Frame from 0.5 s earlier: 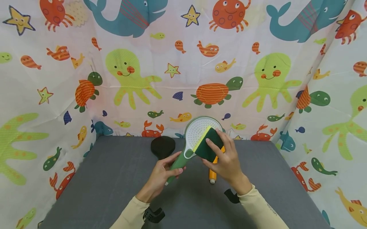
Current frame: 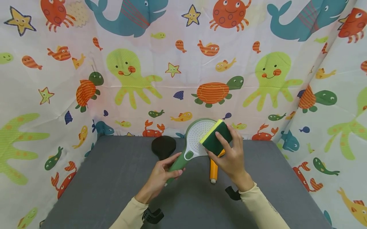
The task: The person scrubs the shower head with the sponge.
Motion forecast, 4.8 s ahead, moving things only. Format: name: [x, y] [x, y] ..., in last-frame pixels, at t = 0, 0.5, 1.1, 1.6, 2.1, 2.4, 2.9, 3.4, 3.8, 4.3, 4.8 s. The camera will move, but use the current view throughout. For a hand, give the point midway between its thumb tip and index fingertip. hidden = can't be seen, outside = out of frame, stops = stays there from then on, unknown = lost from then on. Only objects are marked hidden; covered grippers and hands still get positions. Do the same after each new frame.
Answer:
green shower head: [196, 146] [195, 147] [198, 148] [194, 150] [194, 150] [196, 150] [192, 158] [200, 129] [197, 143] stops
yellow and green sponge: [216, 138] [210, 142] [215, 136] [208, 141] [208, 139] [210, 135] [201, 142] [201, 149] [212, 143] [223, 137] [227, 139]
right hand: [213, 141] [207, 146] [212, 139] [205, 145] [205, 143] [207, 139] [199, 147] [199, 153] [209, 147] [221, 139] [230, 135]

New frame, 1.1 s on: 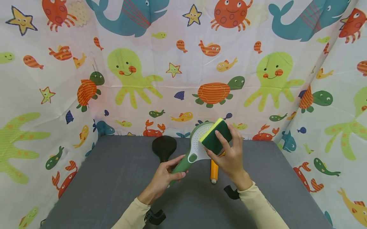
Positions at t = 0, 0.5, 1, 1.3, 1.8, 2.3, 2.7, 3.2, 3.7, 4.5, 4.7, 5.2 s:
green shower head: [198, 148] [194, 151] [194, 151] [196, 151] [192, 158] [201, 130] [197, 144] [199, 144] [197, 145] [196, 149] stops
yellow and green sponge: [216, 137] [208, 141] [208, 140] [210, 135] [201, 142] [202, 149] [212, 143] [224, 138] [228, 139] [228, 141] [227, 141] [222, 141]
left hand: [187, 163] [190, 162] [189, 162] [190, 163] [191, 163] [189, 159] [187, 158] [185, 159] [182, 160] [180, 164] stops
right hand: [212, 140] [205, 145] [205, 144] [207, 140] [199, 147] [200, 153] [209, 148] [222, 140] [231, 136] [230, 136] [230, 136] [223, 138]

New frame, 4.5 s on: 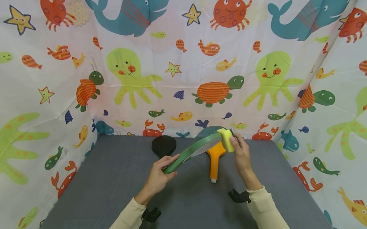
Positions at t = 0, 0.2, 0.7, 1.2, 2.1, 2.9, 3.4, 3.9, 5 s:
green shower head: [196, 148] [196, 148] [196, 149] [196, 149] [195, 151] [188, 156] [193, 141] [193, 140] [194, 135]
yellow and green sponge: [228, 140] [227, 140] [222, 140] [226, 138] [214, 142] [202, 145] [198, 150] [204, 146] [197, 151]
left hand: [180, 163] [179, 163] [180, 163] [181, 164] [183, 163] [184, 163] [184, 161] [183, 157] [181, 154]
right hand: [230, 135] [230, 134] [223, 136] [227, 133] [212, 142] [201, 152] [198, 155] [202, 151] [195, 155]

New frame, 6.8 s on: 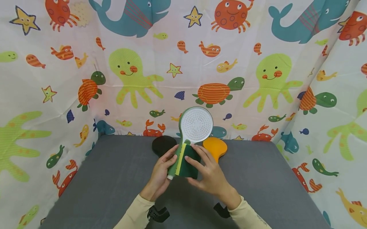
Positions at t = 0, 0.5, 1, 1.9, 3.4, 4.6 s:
green shower head: [192, 134] [190, 132] [186, 129] [188, 130] [190, 136] [186, 137]
yellow and green sponge: [188, 161] [194, 154] [190, 160] [189, 167] [194, 161] [192, 166]
right hand: [187, 167] [192, 159] [189, 166] [188, 172] [191, 167] [190, 170]

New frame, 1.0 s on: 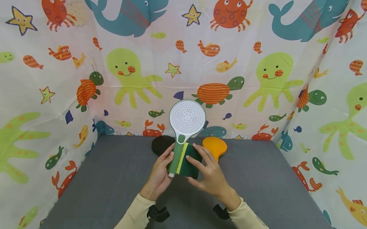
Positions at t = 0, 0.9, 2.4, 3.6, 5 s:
green shower head: [185, 128] [187, 130] [189, 135] [185, 137] [189, 137]
yellow and green sponge: [189, 160] [188, 167] [193, 161] [192, 166] [190, 171]
left hand: [177, 146] [178, 148] [182, 154] stops
right hand: [188, 166] [187, 172] [191, 167] [189, 170] [188, 177]

